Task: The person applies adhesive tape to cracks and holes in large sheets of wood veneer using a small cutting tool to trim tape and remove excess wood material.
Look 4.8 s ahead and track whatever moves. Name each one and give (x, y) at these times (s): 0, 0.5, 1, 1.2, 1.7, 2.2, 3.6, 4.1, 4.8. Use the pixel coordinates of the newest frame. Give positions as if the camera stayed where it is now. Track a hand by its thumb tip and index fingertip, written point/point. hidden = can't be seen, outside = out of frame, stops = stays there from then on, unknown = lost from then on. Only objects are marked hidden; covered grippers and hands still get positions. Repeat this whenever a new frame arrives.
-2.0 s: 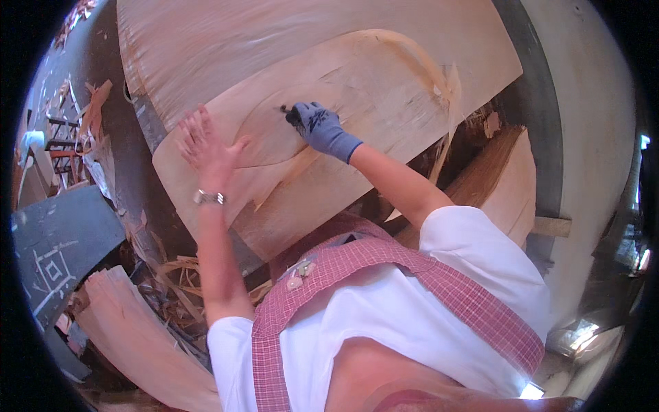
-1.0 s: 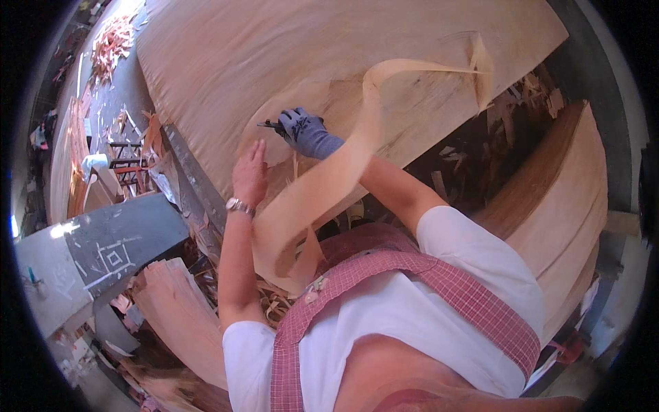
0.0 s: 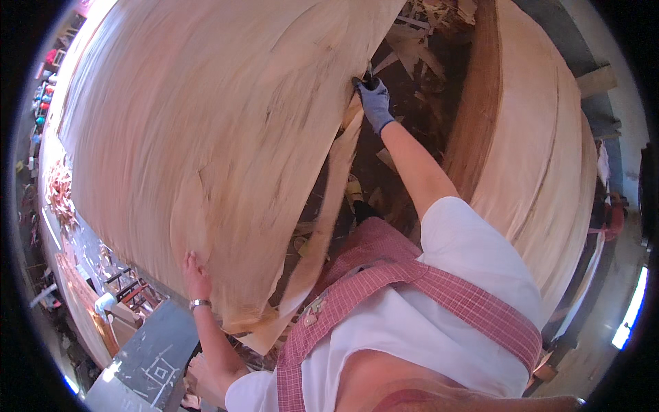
small black utility knife: (369, 79) (390, 60) (304, 92) (295, 110) (278, 94) (225, 155) (295, 114) (407, 91) hidden
long thin veneer offcut: (332, 201) (357, 163) (303, 157) (290, 160) (299, 170) (295, 150) (302, 135) hidden hidden
left hand: (198, 267)/(193, 253) (203, 230)/(190, 224) (283, 116)/(287, 119) (265, 134)/(270, 136) (303, 225)/(302, 226) (266, 221)/(256, 218) (253, 178)/(235, 166) (229, 196)/(201, 188) (59, 296)/(55, 283)
right hand: (354, 80)/(370, 74) (381, 75)/(379, 70) (304, 124)/(307, 111) (292, 134)/(296, 135) (275, 111)/(273, 118) (235, 158)/(238, 152) (300, 130)/(301, 117) (402, 97)/(404, 83) unknown

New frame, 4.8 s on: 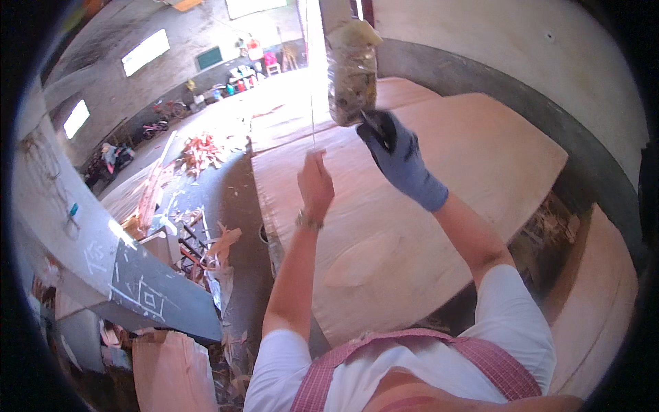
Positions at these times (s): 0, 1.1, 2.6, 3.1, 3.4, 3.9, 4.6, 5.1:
small black utility knife: (373, 126) (258, 239) hidden hidden (238, 257) (346, 313) (382, 281) (393, 278)
strip of white paper tape: (313, 129) (234, 301) hidden (230, 217) (253, 240) (335, 309) (349, 329) (379, 316)
left hand: (318, 157)/(322, 153) (232, 219)/(248, 220) (273, 231)/(271, 229) (185, 189)/(187, 186) (234, 259)/(230, 254) (324, 274)/(319, 269) (324, 299)/(329, 288) (377, 284)/(382, 270)
right hand: (361, 134)/(370, 121) (247, 246)/(248, 235) (281, 248)/(289, 248) (279, 247)/(289, 247) (234, 258)/(236, 254) (336, 311)/(335, 314) (379, 286)/(384, 286) (392, 284)/(397, 284)

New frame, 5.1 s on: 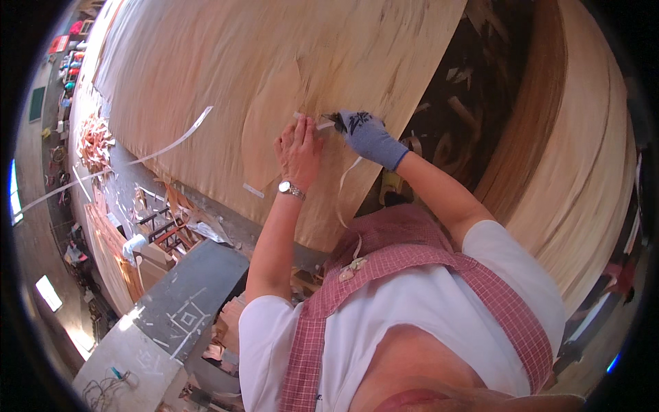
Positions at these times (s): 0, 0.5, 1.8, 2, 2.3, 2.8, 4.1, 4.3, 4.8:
small black utility knife: (333, 117) (318, 57) (365, 51) (368, 58) outside outside outside outside outside
strip of white paper tape: (347, 177) (369, 153) (395, 99) (397, 99) (418, 49) (427, 3) outside outside outside
left hand: (317, 140)/(310, 120) (309, 81)/(306, 63) (347, 91)/(340, 71) (359, 75)/(355, 55) (364, 35)/(358, 16) outside outside outside outside
right hand: (336, 127)/(343, 119) (316, 67)/(323, 63) (362, 58)/(366, 64) (364, 63)/(367, 67) (389, 4)/(389, 11) outside outside outside outside

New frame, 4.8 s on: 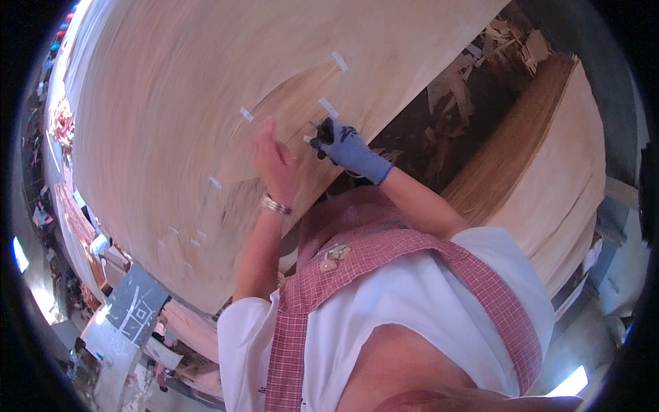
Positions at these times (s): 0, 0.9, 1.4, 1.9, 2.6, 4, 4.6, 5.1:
small black utility knife: (321, 131) (348, 132) (317, 81) (303, 146) (339, 179) hidden (309, 327) (270, 322)
large wood veneer sheet: (221, 113) (221, 113) (221, 113) (221, 113) (221, 113) (221, 113) (221, 113) (200, 136)
strip of white paper tape: (308, 139) (337, 141) (291, 83) (289, 155) (320, 179) hidden hidden hidden
long thin bamboo stick: hidden hidden hidden hidden hidden hidden (312, 303) (231, 297)
left hand: (299, 147)/(290, 120) (336, 169)/(325, 141) (288, 130)/(280, 103) (246, 138)/(239, 117) (301, 189)/(293, 165) (214, 257)/(202, 242) (229, 284)/(214, 267) (185, 276)/(169, 264)
right hand: (315, 137)/(325, 129) (357, 138)/(354, 130) (305, 91)/(307, 95) (293, 154)/(302, 148) (325, 178)/(329, 175) (376, 335)/(378, 335) (303, 325)/(304, 321) (238, 322)/(235, 316)

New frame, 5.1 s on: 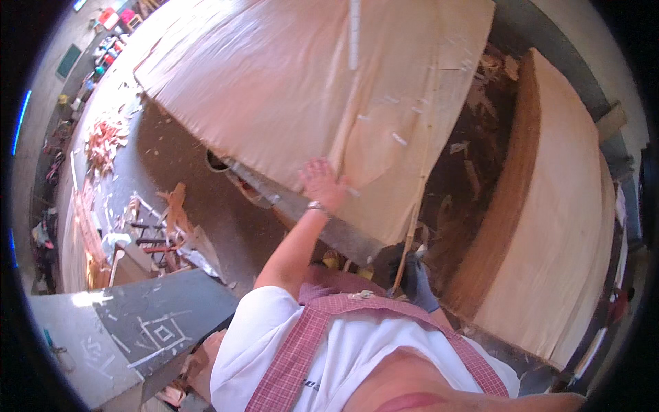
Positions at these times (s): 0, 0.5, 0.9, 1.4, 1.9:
small black utility knife: (453, 240) (405, 247) (360, 250) (374, 228) (403, 216)
large wood veneer sheet: (329, 108) (316, 108) (378, 107) (414, 91) (427, 105)
long thin bamboo stick: (421, 180) (396, 173) (377, 156) (390, 178) (404, 203)
left hand: (343, 178)/(321, 159) (246, 133)/(233, 130) (349, 107)/(347, 100) (446, 187)/(446, 181) (460, 202)/(455, 193)
right hand: (414, 253)/(401, 254) (365, 263)/(362, 264) (351, 246)/(357, 243) (366, 228)/(377, 221) (397, 214)/(403, 208)

